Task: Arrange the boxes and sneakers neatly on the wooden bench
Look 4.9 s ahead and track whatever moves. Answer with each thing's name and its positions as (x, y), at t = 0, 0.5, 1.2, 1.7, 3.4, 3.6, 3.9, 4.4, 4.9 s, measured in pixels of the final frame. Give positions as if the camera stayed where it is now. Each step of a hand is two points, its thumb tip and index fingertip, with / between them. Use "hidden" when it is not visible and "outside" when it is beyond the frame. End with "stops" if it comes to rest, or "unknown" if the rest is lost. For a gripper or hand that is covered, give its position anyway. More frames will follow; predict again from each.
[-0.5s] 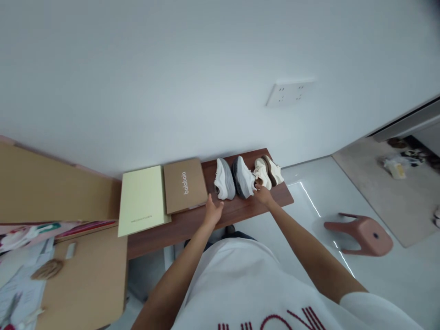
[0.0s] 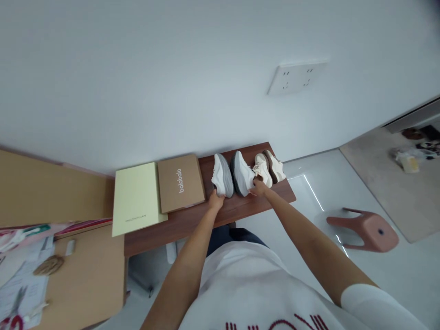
white sneaker with gray sole: (222, 176) (218, 174) (212, 171) (210, 172) (213, 174) stops
white sneaker with gray sole: (241, 174) (238, 173) (230, 167) (229, 169) (233, 169) stops
small cream sneaker: (262, 170) (262, 170) (262, 170) (262, 170) (254, 158) (253, 159) (252, 157) (251, 158) (251, 161)
small cream sneaker: (275, 167) (275, 167) (275, 167) (275, 167) (270, 156) (267, 155) stops
right hand: (248, 193)/(249, 189) (243, 190)/(245, 186) (231, 187)/(232, 184) (230, 189)/(231, 187) (270, 173)/(268, 168) (268, 172)/(265, 165) (266, 171)/(263, 163) (267, 170)/(264, 166) (284, 195)/(278, 195)

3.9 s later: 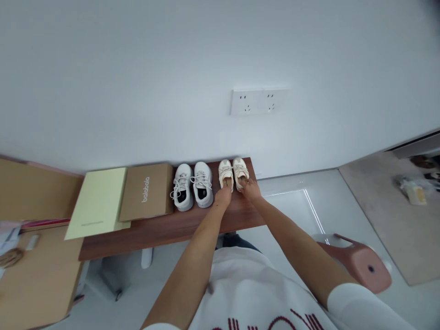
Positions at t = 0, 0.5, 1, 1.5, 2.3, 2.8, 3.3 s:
small cream sneaker: (225, 174) (225, 175) (226, 178) (226, 178) (225, 176) (234, 181) (231, 185)
small cream sneaker: (241, 172) (241, 174) (241, 176) (241, 176) (241, 175) (250, 177) (249, 182)
left hand: (230, 191)/(230, 181) (230, 192)/(229, 185) (211, 230)/(211, 239) unknown
right hand: (240, 190)/(238, 181) (241, 190)/(239, 184) (253, 219)/(247, 218) unknown

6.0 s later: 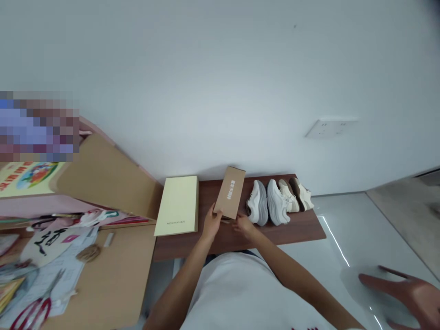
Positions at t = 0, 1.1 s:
brown cardboard shoebox: (230, 192) (225, 203)

